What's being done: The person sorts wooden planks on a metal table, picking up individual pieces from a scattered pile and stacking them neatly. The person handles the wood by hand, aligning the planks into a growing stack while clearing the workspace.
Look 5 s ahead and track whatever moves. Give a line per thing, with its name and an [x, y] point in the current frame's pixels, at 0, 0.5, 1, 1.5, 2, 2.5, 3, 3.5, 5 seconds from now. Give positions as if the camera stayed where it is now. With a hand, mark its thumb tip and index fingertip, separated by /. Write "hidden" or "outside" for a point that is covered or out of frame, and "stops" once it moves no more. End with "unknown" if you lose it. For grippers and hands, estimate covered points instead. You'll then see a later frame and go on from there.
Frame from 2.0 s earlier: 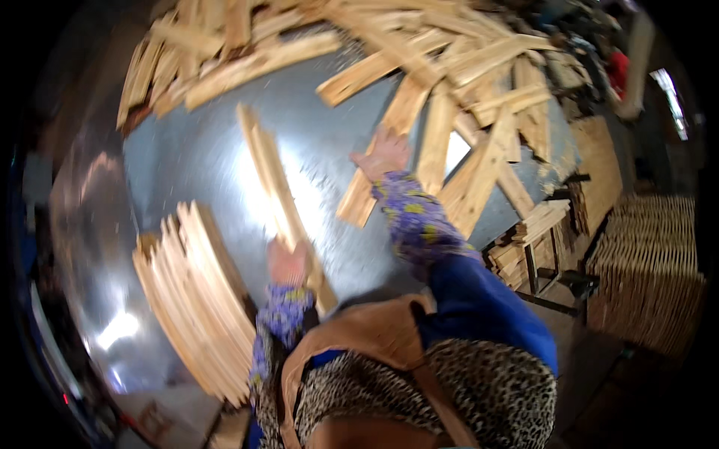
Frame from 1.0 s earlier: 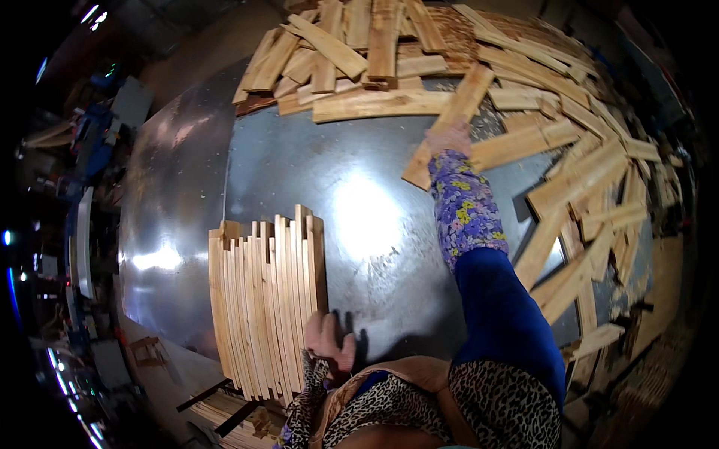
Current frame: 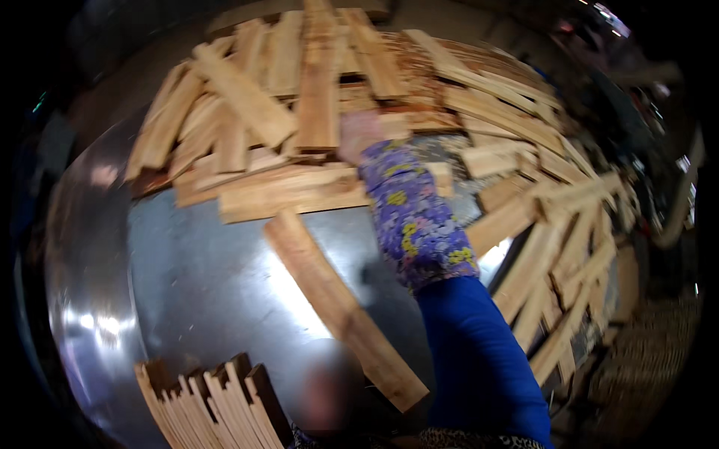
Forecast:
tan wooden plank: [343, 309] [341, 332] [356, 372] [403, 413] [421, 397] [388, 407] [305, 446] hidden hidden
pale wooden plank: [331, 189] [347, 287] [362, 342] [392, 395] [399, 394] [368, 442] outside hidden hidden
wide knotted plank: [519, 306] [519, 306] [519, 306] [519, 306] [519, 306] [519, 306] [519, 306] [450, 368] [423, 375]
long pale plank: hidden [429, 234] [429, 234] [429, 234] [429, 234] [429, 234] [429, 234] [429, 234] [547, 215]
left hand: [329, 380]/[315, 364] [372, 372]/[334, 352] [347, 368]/[330, 355] [395, 391]/[353, 368] [418, 395]/[395, 370] [381, 446]/[370, 431] outside [443, 405]/[438, 399] [426, 416]/[404, 394]
right hand: [328, 141]/[339, 128] [362, 322]/[382, 278] [375, 376]/[381, 354] [405, 446]/[419, 421] [424, 436]/[423, 402] [386, 425]/[379, 397] [456, 372]/[477, 346] [497, 348]/[507, 333] [498, 242]/[516, 215]

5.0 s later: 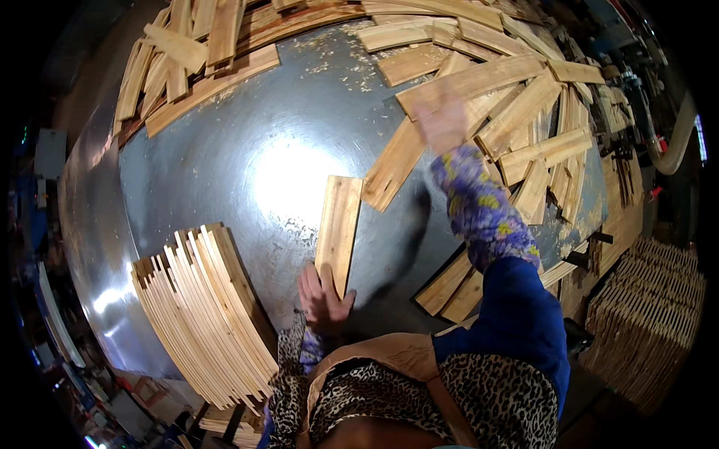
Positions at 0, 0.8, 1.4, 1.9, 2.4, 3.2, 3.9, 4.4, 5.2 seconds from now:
wide knotted plank: [337, 241] [338, 248] [282, 253] [259, 318] hidden hidden hidden hidden hidden
light wooden plank: [477, 112] [405, 196] [293, 240] [268, 315] hidden hidden hidden hidden hidden
long pale plank: [470, 83] [492, 102] [492, 102] [492, 102] [492, 102] hidden hidden hidden hidden
broad golden plank: [402, 152] [402, 152] [416, 134] [333, 235] [299, 273] [263, 339] hidden hidden hidden
plank with dark stripe: [501, 243] [501, 243] [501, 243] [501, 243] [500, 239] [345, 343] [492, 288] [511, 322] hidden
tan wooden slat: [451, 303] [451, 303] [451, 303] [451, 303] [451, 303] [451, 303] [451, 303] [393, 284] [234, 305]
pale wooden slat: [520, 262] [520, 262] [520, 262] [520, 262] [520, 262] [520, 262] [520, 262] [520, 262] [437, 230]
left hand: [352, 293]/[325, 263] [319, 279]/[342, 272] [307, 318]/[290, 308] [327, 321]/[309, 302] [320, 332]/[317, 316] [270, 358]/[270, 359] [380, 286]/[358, 257] [332, 319]/[308, 295] [250, 338]/[231, 342]
right hand: [410, 109]/[432, 84] [355, 314]/[348, 309] [388, 146]/[421, 126] [352, 252]/[333, 229] [469, 254]/[504, 244] [390, 277]/[347, 284] [497, 311]/[495, 292] [509, 332]/[508, 328] [458, 284]/[473, 254]

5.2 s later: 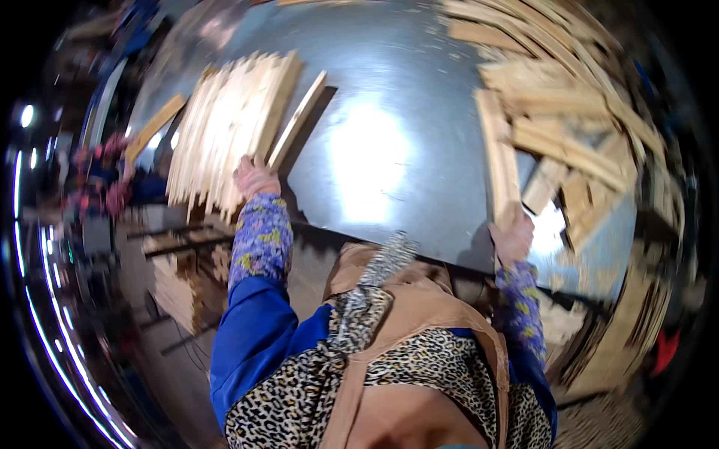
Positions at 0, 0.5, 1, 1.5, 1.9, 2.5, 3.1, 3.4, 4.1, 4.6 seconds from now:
tan wooden slat: [294, 121] [326, 148] [326, 148] hidden hidden hidden hidden hidden hidden hidden
pale wooden slat: [498, 157] [381, 124] [368, 131] hidden hidden hidden hidden hidden hidden hidden
large bundle of aligned planks: [247, 129] [247, 129] [235, 155] [276, 144] [299, 126] [264, 42] [240, 154] [239, 149] [239, 149] [255, 142]
brownish wooden plank: hidden hidden hidden hidden hidden hidden hidden hidden [211, 117] [179, 147]
left hand: [277, 169]/[257, 162] [271, 184]/[251, 170] [195, 179]/[184, 184] [284, 241]/[283, 245] [290, 137]/[280, 134] [233, 62]/[217, 48] [231, 169]/[233, 149] [246, 188]/[239, 173] [259, 174]/[251, 171] [214, 155]/[237, 149]
right hand: [491, 227]/[515, 204] [364, 171]/[373, 152] [327, 167]/[348, 151] [351, 153]/[370, 144] [362, 103]/[380, 97] [337, 4]/outside [343, 194]/[348, 170] [350, 158]/[354, 144] [261, 53]/[274, 39] [306, 173]/[332, 156]

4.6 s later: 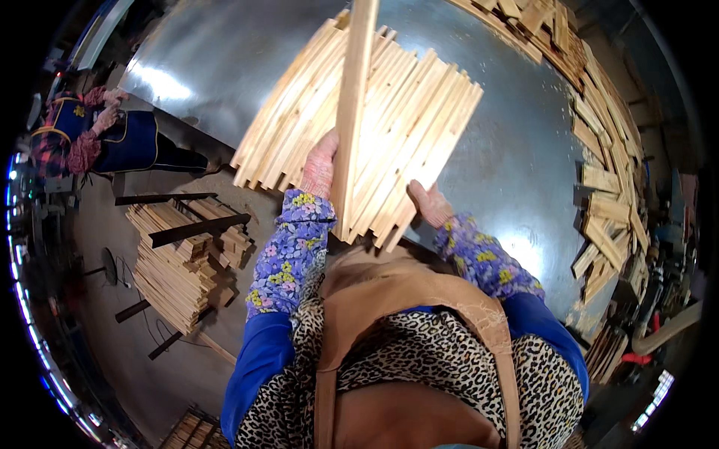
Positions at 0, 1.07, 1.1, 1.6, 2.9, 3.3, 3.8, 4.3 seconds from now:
large bundle of aligned planks: [402, 140] [236, 28] stops
brownish wooden plank: [354, 112] [418, 120] [444, 121] [569, 169] hidden hidden hidden hidden
yellowish wooden plank: hidden [630, 222] [630, 222] [624, 226] [494, 118] [420, 86] [439, 127] [439, 127]
orange-toned wooden plank: hidden hidden hidden hidden [547, 201] [525, 185] [525, 185] [490, 166]
golden wooden plank: hidden hidden hidden hidden [650, 185] [650, 185] [635, 164] [638, 157]
left hand: [333, 129]/[347, 130] [345, 146]/[326, 129] [377, 143]/[359, 127] [575, 220]/[590, 219] [455, 104]/[424, 87] [371, 122]/[359, 91] [538, 215]/[531, 191] [500, 192]/[499, 164]
right hand: [411, 183]/[424, 169] [531, 224]/[534, 217] [554, 233]/[555, 228] [560, 246]/[556, 236] [538, 238]/[532, 228] [539, 210]/[539, 199] [572, 152]/[574, 131] [587, 161]/[591, 150]

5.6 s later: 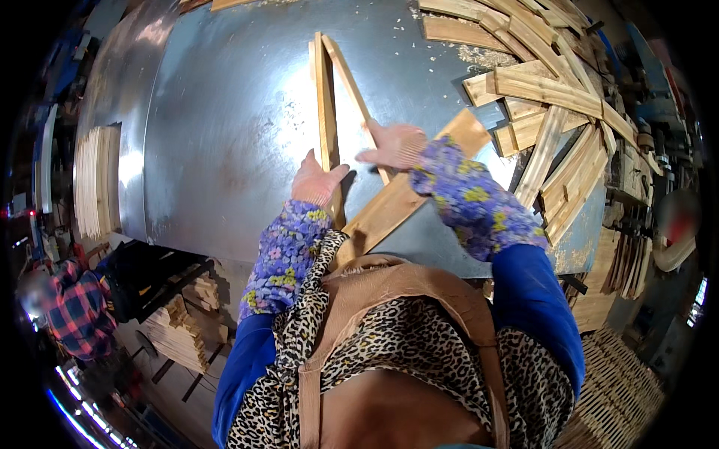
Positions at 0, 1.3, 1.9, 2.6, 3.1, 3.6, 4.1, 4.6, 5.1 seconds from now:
orange-toned wooden plank: [328, 129] [329, 145] [331, 146] [274, 128] [269, 122] [274, 123] [268, 116] [268, 123] [274, 121]
golden wooden plank: [357, 103] [216, 210] [222, 204] hidden hidden hidden hidden hidden hidden
smooth honey-colored plank: [407, 193] [305, 149] [270, 164] [215, 173] stops
light tan plank: hidden [454, 100] [454, 100] [455, 81] [324, 59] [279, 116] [272, 111] [275, 119] hidden
long knotted pale plank: hidden hidden hidden [490, 60] [490, 60] [368, 31] [282, 113] [288, 125] hidden
long reddish plank: outside outside outside outside outside outside outside [278, 6] [352, 63]
left hand: [343, 167]/[312, 154] [301, 172]/[295, 174] [253, 182]/[250, 178] [285, 200]/[263, 179] [289, 184]/[263, 167] [299, 186]/[258, 164] [292, 184]/[261, 163] [289, 188]/[266, 171] [294, 190]/[269, 165]
right hand: [365, 159]/[378, 136] [320, 161]/[327, 151] [323, 166]/[336, 151] [457, 109]/[449, 77] [341, 73]/[362, 68] [378, 60]/[395, 32] [302, 81]/[307, 78] [320, 24]/outside [372, 113]/[381, 101]

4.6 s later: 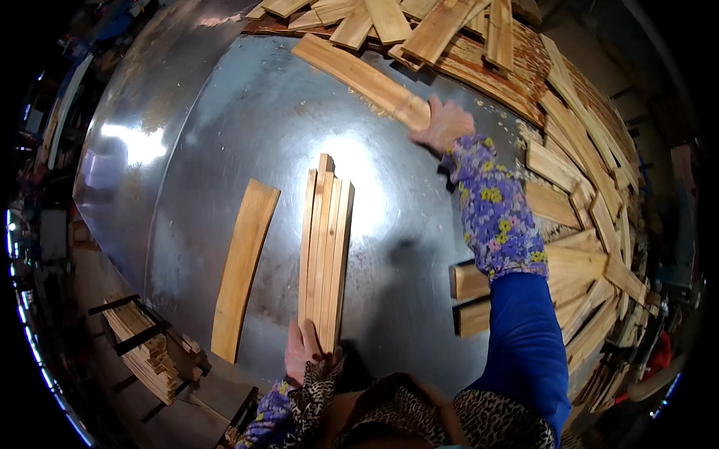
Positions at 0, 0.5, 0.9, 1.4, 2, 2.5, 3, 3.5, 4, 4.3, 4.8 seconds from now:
orange-toned wooden plank: [320, 253] [327, 281] [326, 299] [324, 299] [332, 291] [332, 288] [302, 291] [277, 293] [279, 292] [258, 278] [249, 279]
smooth honey-colored plank: [243, 269] [243, 269] [243, 269] [243, 269] [243, 269] [243, 269] [243, 269] [243, 269] [243, 269] [230, 263] [226, 278]
long reddish plank: [368, 82] [434, 205] [260, 229] [234, 211] [234, 211] [234, 211] [234, 211] [234, 211] [251, 199] [239, 245] [239, 263]
yellow grained plank: hidden hidden hidden [560, 291] [400, 304] [409, 303] [321, 292] [290, 291] [302, 285] hidden hidden
brown wooden plank: hidden hidden hidden hidden [508, 247] [517, 226] [413, 284] [309, 291] [315, 290] [290, 286] [283, 284]
long streaked plank: hidden hidden hidden hidden hidden hidden hidden hidden [529, 375] [529, 375] [495, 227]
left hand: [334, 344]/[311, 321] [337, 345]/[315, 315] [340, 357]/[320, 321] [330, 350]/[310, 324] [345, 348]/[313, 313] [352, 360]/[320, 326] [301, 370]/[313, 325] [272, 319]/[276, 307] [243, 270]/[212, 241] [236, 325]/[225, 307] [376, 331]/[369, 303]
right hand: [415, 138]/[440, 106] [441, 286]/[451, 266] [339, 196]/[338, 143] [524, 306]/[550, 307] [350, 357]/[378, 328] [532, 250]/[540, 209] [426, 239]/[424, 237] [295, 296]/[322, 273] [306, 301]/[317, 279] [267, 311]/[299, 281] [487, 227]/[498, 201]

